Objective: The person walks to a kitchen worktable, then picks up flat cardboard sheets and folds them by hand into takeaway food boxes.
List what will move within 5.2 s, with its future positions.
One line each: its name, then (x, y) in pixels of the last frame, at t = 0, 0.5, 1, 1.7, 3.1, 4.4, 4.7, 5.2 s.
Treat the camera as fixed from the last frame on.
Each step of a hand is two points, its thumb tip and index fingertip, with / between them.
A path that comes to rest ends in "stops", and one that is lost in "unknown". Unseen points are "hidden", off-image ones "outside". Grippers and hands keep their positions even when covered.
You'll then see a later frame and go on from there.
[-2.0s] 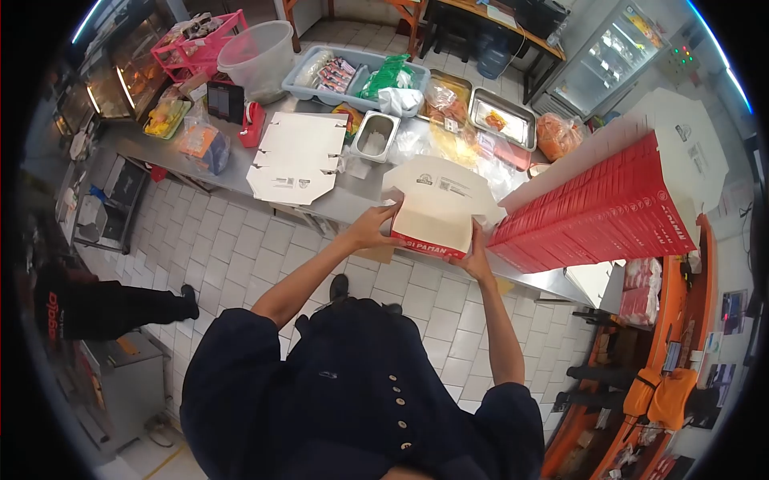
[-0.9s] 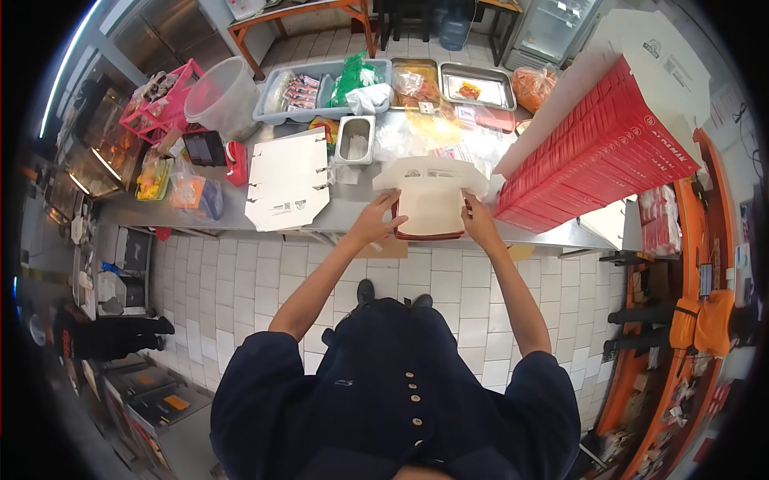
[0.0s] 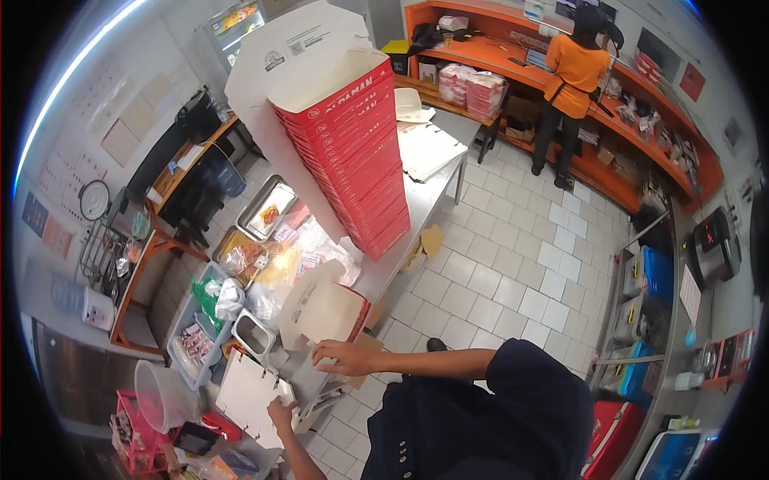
red and white foldable cardboard box: (252, 396) (254, 409) (280, 399) (222, 354) (243, 352) (274, 412) (201, 402) (229, 390)
left hand: (297, 403)/(277, 397) (230, 412)/(228, 407) (251, 425)/(229, 410) (276, 415)/(250, 394) (257, 406)/(241, 398) (259, 418)/(233, 412) (259, 411)/(236, 408) (247, 407)/(234, 401)
right hand: (321, 370)/(317, 364) (285, 425)/(254, 391) (288, 374)/(277, 364) (237, 372)/(223, 370) (233, 366)/(244, 359) (268, 407)/(260, 398) (247, 383)/(261, 402) (244, 391)/(252, 388)

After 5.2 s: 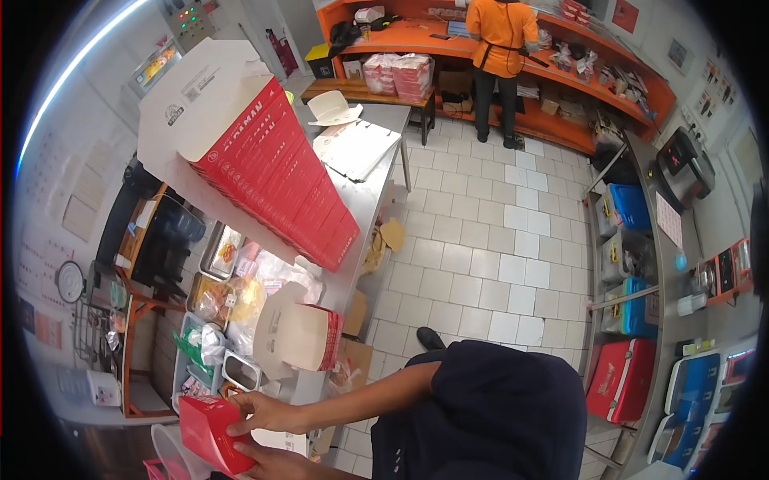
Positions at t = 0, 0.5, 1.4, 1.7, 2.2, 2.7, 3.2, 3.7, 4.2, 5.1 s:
red and white foldable cardboard box: (219, 432) (244, 424) (252, 436) (271, 386) (280, 365) (279, 357) (278, 358) (279, 360) (280, 364) (274, 373)
left hand: (235, 444)/(225, 441) (273, 465)/(243, 455) (247, 447)/(216, 439) (262, 417)/(246, 399) (343, 373)/(290, 371) (319, 372)/(276, 367) (314, 379)/(292, 370) (315, 378)/(306, 374) (292, 369)/(278, 369) (305, 434)/(287, 433)
right hand: (229, 430)/(237, 426) (211, 396)/(205, 396) (234, 435)/(218, 410) (285, 378)/(268, 370) (321, 310)/(316, 294) (332, 326)/(292, 300) (321, 324)/(301, 309) (326, 326)/(309, 324) (300, 315)/(290, 311) (305, 427)/(303, 425)

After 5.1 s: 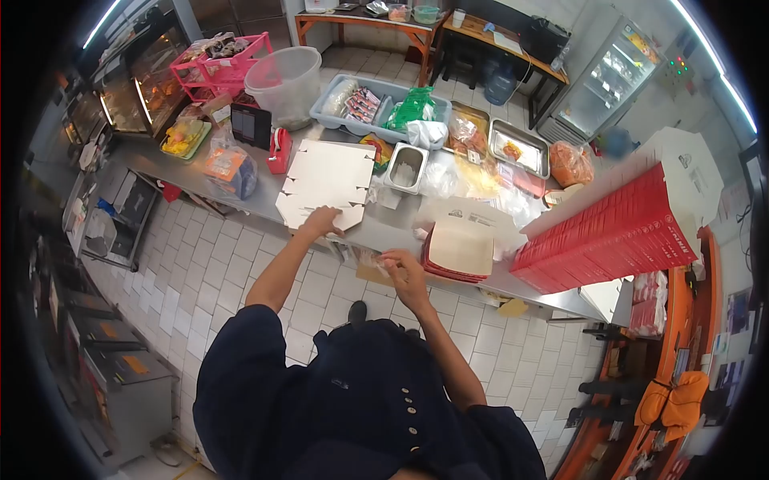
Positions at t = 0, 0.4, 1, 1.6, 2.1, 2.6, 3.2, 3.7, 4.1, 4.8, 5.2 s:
red and white foldable cardboard box: (327, 182) (325, 185) (349, 192) (385, 181) (448, 194) (441, 208) (447, 183) (448, 213) (427, 196) (380, 212) (409, 205)
left hand: (341, 235)/(340, 213) (337, 225)/(341, 214) (313, 202)/(303, 169) (296, 145)/(294, 135) (422, 277)/(431, 223) (428, 252)/(434, 218) (423, 254)/(448, 239) (428, 223)/(427, 172) (386, 190)/(359, 143) (391, 202)/(387, 189) (427, 229)/(422, 208)
right hand: (388, 262)/(386, 257) (387, 266)/(385, 263) (383, 233)/(387, 220) (369, 287)/(379, 241) (465, 200)/(446, 192) (471, 205)/(453, 199) (498, 200)/(495, 193) (449, 223)/(459, 201) (470, 207)/(478, 197) (493, 207)/(477, 205) (488, 206)/(484, 208)

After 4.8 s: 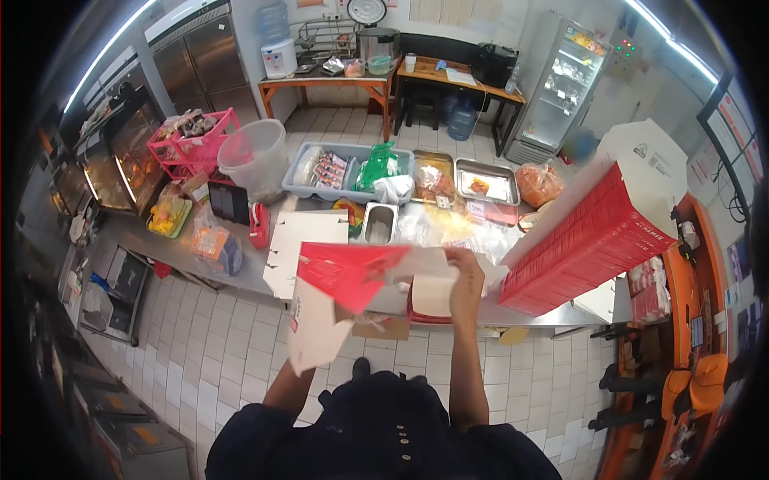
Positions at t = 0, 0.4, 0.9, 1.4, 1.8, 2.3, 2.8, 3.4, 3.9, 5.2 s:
red and white foldable cardboard box: (354, 278) (380, 268) (403, 255) (415, 265) (436, 262) (417, 278) (455, 324) (455, 288) (443, 282) (438, 287)
left hand: (359, 271)/(353, 259) (396, 289)/(389, 270) (397, 301)/(397, 288) (403, 345)/(422, 300) (415, 301)/(410, 266) (404, 294)/(395, 254) (405, 325)/(402, 290) (430, 323)/(422, 272) (417, 315)/(409, 281) (417, 295)/(412, 276)
right hand: (455, 256)/(441, 256) (449, 257)/(446, 259) (426, 258)/(423, 248) (461, 250)/(449, 242) (453, 267)/(437, 268) (474, 294)/(474, 290) (503, 301)/(501, 287) (472, 326)/(484, 284) (464, 314)/(474, 282) (468, 293)/(471, 282)

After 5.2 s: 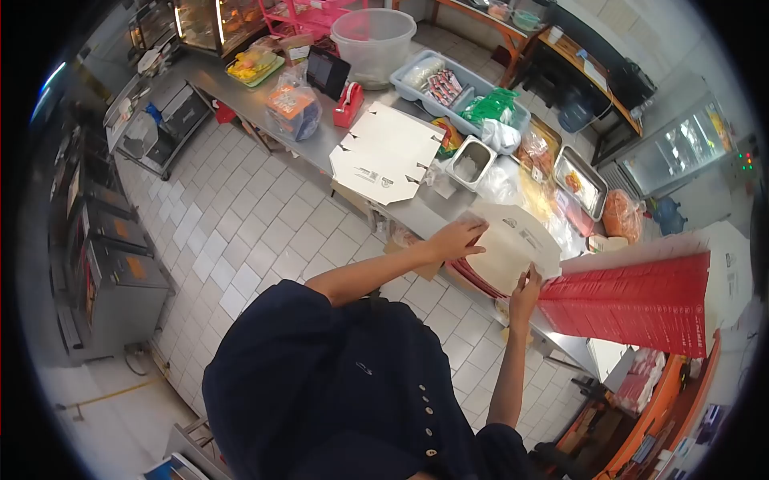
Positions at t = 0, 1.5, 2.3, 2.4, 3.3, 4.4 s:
red and white foldable cardboard box: (505, 252) (488, 242) stops
red and white foldable cardboard box: (386, 152) (404, 151) (414, 194) (419, 183) (356, 163) (328, 151)
left hand: (482, 248)/(487, 227) (415, 188)/(419, 178) (372, 175)/(380, 163) (361, 145)/(362, 140) (300, 178)/(300, 149) (277, 167)/(275, 138)
right hand: (525, 274)/(532, 265) (420, 168)/(414, 163) (495, 201)/(496, 185) (495, 222)/(505, 205) (333, 156)/(328, 153) (316, 143)/(332, 140)

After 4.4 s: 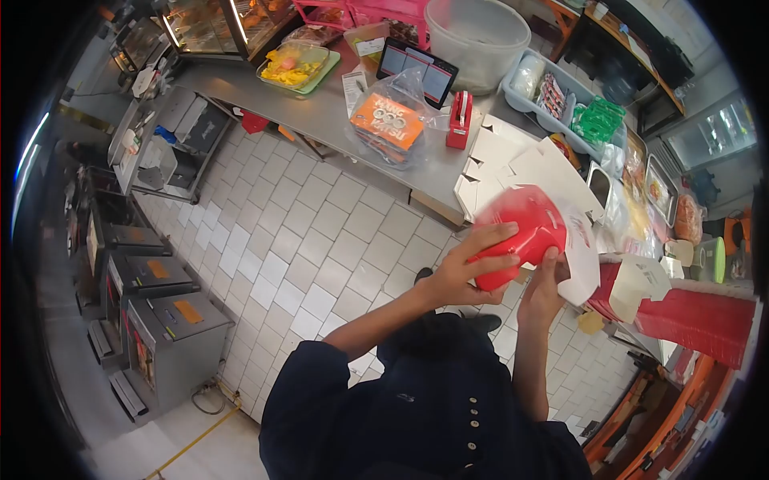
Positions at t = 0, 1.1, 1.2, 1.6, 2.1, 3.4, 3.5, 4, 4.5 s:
red and white foldable cardboard box: (529, 234) (510, 251) (499, 261) (475, 230) (517, 244) (581, 290) (581, 285) (597, 336) (643, 348)
left hand: (504, 284)/(521, 261) (459, 255)/(433, 227) (469, 274)/(466, 251) (499, 277)/(503, 248) (527, 274)/(528, 261) (554, 319)/(578, 297) (560, 308)/(574, 280) (579, 286)/(587, 258) (612, 378)/(636, 327)
right hand: (549, 249)/(557, 237) (546, 259)/(541, 246) (548, 269)/(548, 259) (591, 266)/(557, 261) (577, 261)/(573, 262) (600, 292)/(586, 283) (604, 292)/(588, 284) (622, 334)/(628, 310) (627, 398)/(654, 358)

